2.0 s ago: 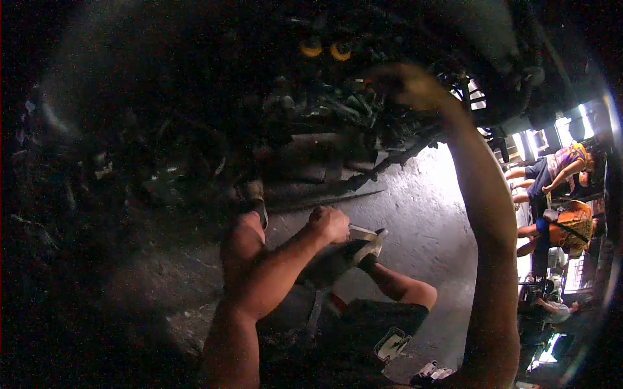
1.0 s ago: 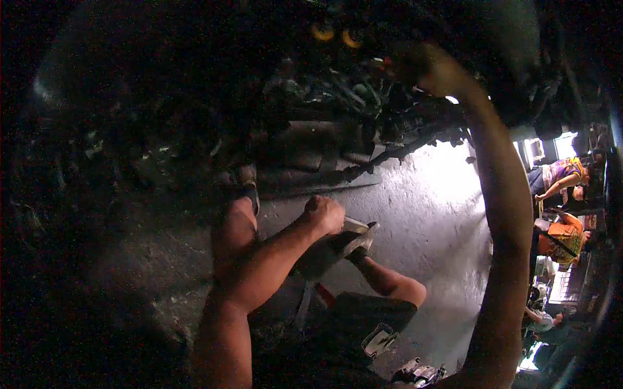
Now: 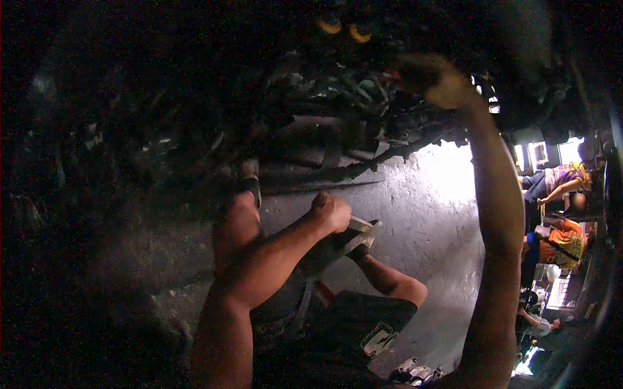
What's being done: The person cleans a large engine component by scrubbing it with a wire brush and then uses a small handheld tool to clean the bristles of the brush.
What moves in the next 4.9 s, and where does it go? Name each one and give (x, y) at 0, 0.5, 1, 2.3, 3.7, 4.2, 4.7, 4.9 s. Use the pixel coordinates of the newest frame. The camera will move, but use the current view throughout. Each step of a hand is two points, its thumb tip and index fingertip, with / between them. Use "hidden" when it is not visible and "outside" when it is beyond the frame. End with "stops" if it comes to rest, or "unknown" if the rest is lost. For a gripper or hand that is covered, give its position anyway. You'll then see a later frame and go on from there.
wooden-handled wire brush: (355, 223) (357, 220) (354, 221) (354, 219) (353, 217) (351, 213) (352, 212) (354, 208)
small red-handled cutter pliers: (397, 75) (401, 60) hidden (398, 50) (390, 34) hidden hidden hidden
left hand: (338, 221)/(337, 216) (337, 218)/(338, 213) (335, 216)/(335, 210) (335, 216)/(335, 212) (334, 213)/(334, 209) (332, 210)/(331, 205) (332, 209)/(332, 203) (337, 204)/(332, 201)
right hand: (405, 80)/(394, 56) (429, 70)/(397, 48) (420, 53)/(391, 36) (415, 47)/(391, 35) (415, 41)/(390, 18) (392, 31)/(360, 22) unknown

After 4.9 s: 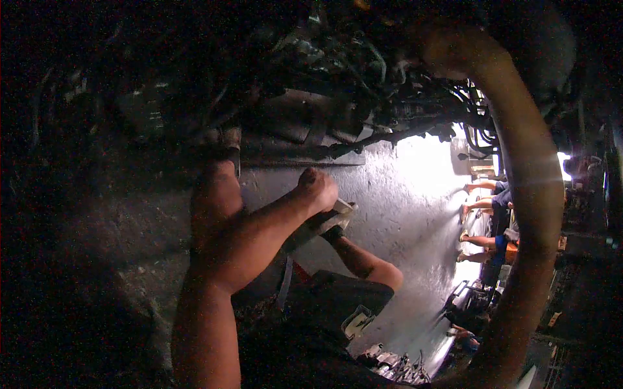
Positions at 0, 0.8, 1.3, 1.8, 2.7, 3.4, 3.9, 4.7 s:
small red-handled cutter pliers: hidden hidden hidden (467, 19) hidden hidden (424, 70) (431, 92)

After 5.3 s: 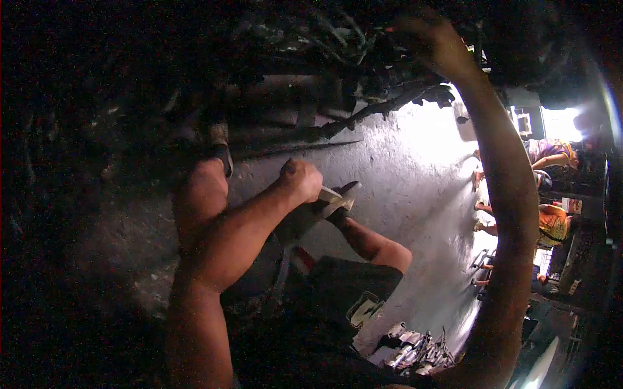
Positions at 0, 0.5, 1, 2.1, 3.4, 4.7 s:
small red-handled cutter pliers: (395, 30) (366, 107) (387, 62) (375, 67) (353, 87) (352, 107)
right hand: (409, 49)/(395, 23) (370, 112)/(359, 93) (389, 74)/(388, 50) (379, 73)/(380, 57) (366, 103)/(362, 84) (338, 124)/(342, 109)

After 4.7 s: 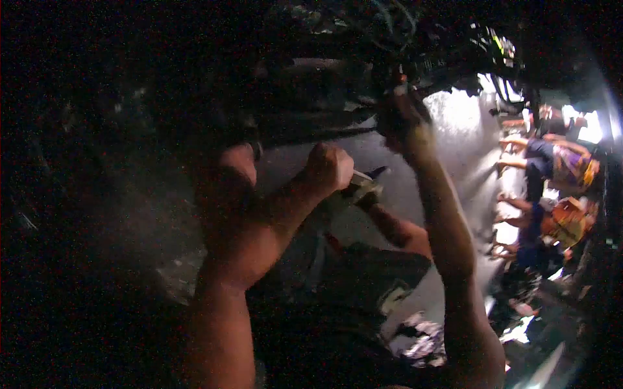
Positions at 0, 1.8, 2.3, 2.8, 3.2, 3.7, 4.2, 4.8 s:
wooden-handled wire brush: (357, 177) hidden (311, 198) (322, 191) (389, 192) (456, 175) stops
small red-handled cutter pliers: (402, 82) (331, 81) (336, 107) (413, 201) (444, 192) (458, 184) (461, 189) (463, 188)
right hand: (388, 99)/(390, 84) (357, 63)/(358, 57) (359, 79)/(357, 73) (408, 206)/(410, 200) (441, 200)/(443, 193) (456, 189)/(455, 186) (459, 193)/(458, 189) (460, 193)/(459, 190)

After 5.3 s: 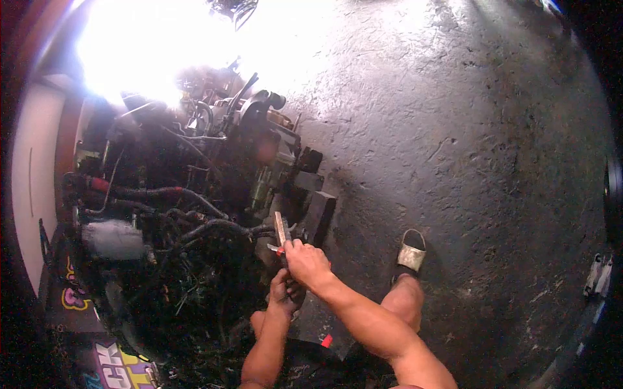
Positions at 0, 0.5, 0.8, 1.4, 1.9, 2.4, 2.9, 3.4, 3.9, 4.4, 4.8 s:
wooden-handled wire brush: (283, 241) (287, 240) (287, 241) (282, 246) (265, 259) (252, 313) (254, 322) (244, 319) (251, 316) (262, 325) (282, 344)
small red-handled cutter pliers: (282, 252) (284, 253) (284, 253) (276, 257) (266, 268) (255, 327) (261, 333) (242, 337) (245, 336) (258, 349) (263, 377)
left hand: (284, 264)/(289, 271) (287, 263)/(294, 271) (284, 264)/(295, 270) (282, 266)/(292, 266) (264, 277)/(274, 273) (258, 325)/(262, 331) (262, 332)/(266, 338) (255, 332)/(259, 338) (264, 332)/(269, 337) (275, 345)/(281, 349) (289, 366)/(298, 363)
right hand: (293, 253)/(294, 247) (294, 252)/(295, 246) (293, 253)/(293, 248) (285, 258)/(286, 252) (275, 270)/(272, 262) (260, 330)/(255, 326) (263, 335)/(258, 330) (244, 338)/(240, 334) (247, 337)/(242, 333) (263, 352)/(255, 347) (265, 378)/(260, 373)

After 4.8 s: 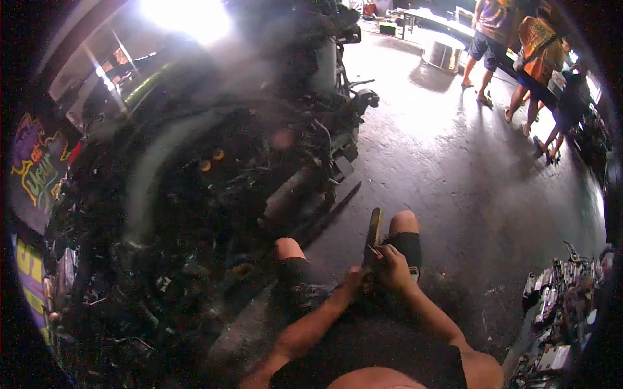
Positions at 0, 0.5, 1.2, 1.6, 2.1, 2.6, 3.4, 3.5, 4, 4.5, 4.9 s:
wooden-handled wire brush: (372, 239) (376, 238) (323, 221) (309, 181) (318, 127) (294, 163) (320, 122) (322, 123) (327, 100) (335, 87) (314, 199)
small red-handled cutter pliers: (379, 255) (399, 263) (355, 256) (355, 253) (351, 250) (352, 250) (356, 248) (355, 249) (359, 247) stops
left hand: (370, 269)/(371, 270) (375, 263)/(374, 265) (323, 237)/(327, 243) (309, 202)/(310, 208) (311, 161)/(315, 159) (304, 193)/(292, 185) (316, 148)/(307, 140) (313, 146)/(304, 141) (321, 114)/(313, 116) (327, 103)/(318, 105) (305, 211)/(303, 218)
right hand: (378, 257)/(378, 248) (397, 265)/(399, 257) (356, 261)/(358, 253) (355, 258)/(357, 250) (354, 255)/(354, 247) (353, 258)/(353, 248) (356, 255)/(358, 243) (356, 255)/(357, 242) (358, 253)/(361, 245) (359, 258)/(360, 247) (362, 253)/(363, 248)

